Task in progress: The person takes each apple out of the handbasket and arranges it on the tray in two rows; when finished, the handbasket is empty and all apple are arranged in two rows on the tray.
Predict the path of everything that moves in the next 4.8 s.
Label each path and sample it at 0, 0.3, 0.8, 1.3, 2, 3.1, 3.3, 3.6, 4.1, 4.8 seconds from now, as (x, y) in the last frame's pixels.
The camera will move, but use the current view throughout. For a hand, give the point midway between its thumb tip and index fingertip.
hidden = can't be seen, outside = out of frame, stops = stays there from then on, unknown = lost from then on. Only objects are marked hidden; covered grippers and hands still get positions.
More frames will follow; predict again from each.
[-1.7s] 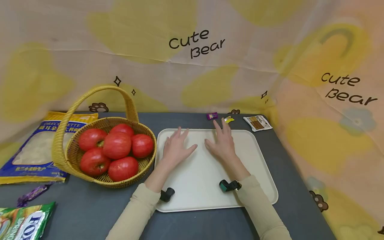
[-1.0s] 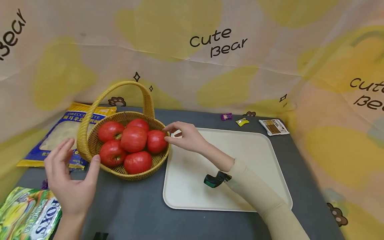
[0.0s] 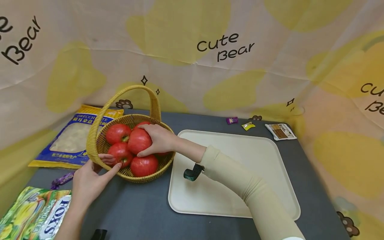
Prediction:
red apple: (139, 141) (142, 138) (185, 131) (199, 141) (194, 143) (198, 143) stops
red apple: (162, 145) (162, 145) (162, 145) (162, 145) (162, 145) (162, 145) (162, 144) (160, 144) (161, 141) (210, 135)
right hand: (134, 141) (137, 137) (181, 129) (195, 140) (188, 142) (167, 138) (157, 142) (155, 145) (157, 141) (206, 133)

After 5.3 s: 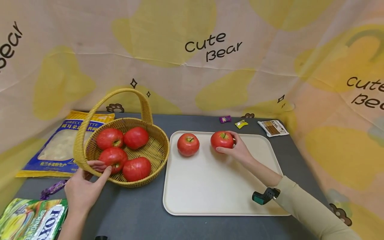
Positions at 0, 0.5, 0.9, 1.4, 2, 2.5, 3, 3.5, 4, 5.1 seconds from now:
red apple: (137, 169) (137, 169) (137, 169) (137, 169) (137, 169) (137, 169) (135, 170) (139, 158) (183, 144) (250, 146)
right hand: (221, 139) (219, 143) (218, 143) (218, 143) (198, 128) (139, 155) (130, 167) (134, 158) (178, 142) (247, 144)

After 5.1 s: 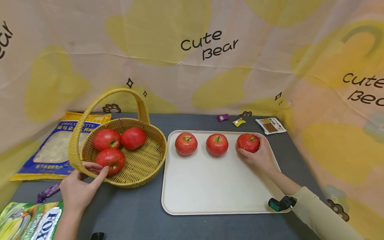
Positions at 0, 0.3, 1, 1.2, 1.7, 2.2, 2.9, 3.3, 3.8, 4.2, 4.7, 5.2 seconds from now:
red apple: (133, 138) (133, 138) (133, 138) (133, 138) (133, 138) (133, 138) (130, 140) (140, 145) (170, 152) (182, 170) (185, 179) (186, 184)
right hand: (245, 142) (244, 143) (244, 141) (242, 137) (194, 130) (134, 137) (127, 141) (135, 145) (167, 154) (179, 173) (183, 187) (185, 184)

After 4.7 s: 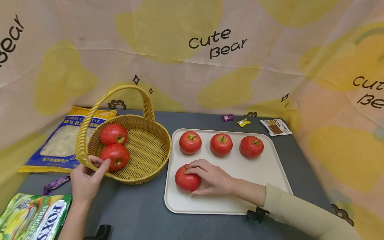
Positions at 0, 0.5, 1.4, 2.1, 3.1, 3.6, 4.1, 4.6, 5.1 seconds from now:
red apple: (115, 157) (115, 157) (115, 157) (115, 157) (119, 160) (152, 150) (198, 159) (222, 176) (229, 180)
left hand: (102, 163) (102, 162) (90, 151) (98, 148) (99, 153) (107, 162) (108, 167) stops
right hand: (187, 185) (189, 183) (187, 179) (134, 152) (115, 156) (150, 144) (196, 153) (220, 170) (227, 175)

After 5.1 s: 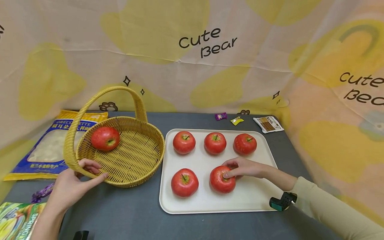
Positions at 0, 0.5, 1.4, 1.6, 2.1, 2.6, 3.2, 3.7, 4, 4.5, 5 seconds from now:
red apple: (105, 139) (105, 139) (105, 139) (105, 139) (105, 139) (103, 138) (121, 143) (168, 145) (202, 149) (248, 164) (253, 176)
right hand: (221, 174) (221, 169) (157, 145) (136, 141) (106, 132) (102, 138) (118, 144) (163, 144) (199, 147) (245, 163) (248, 175)

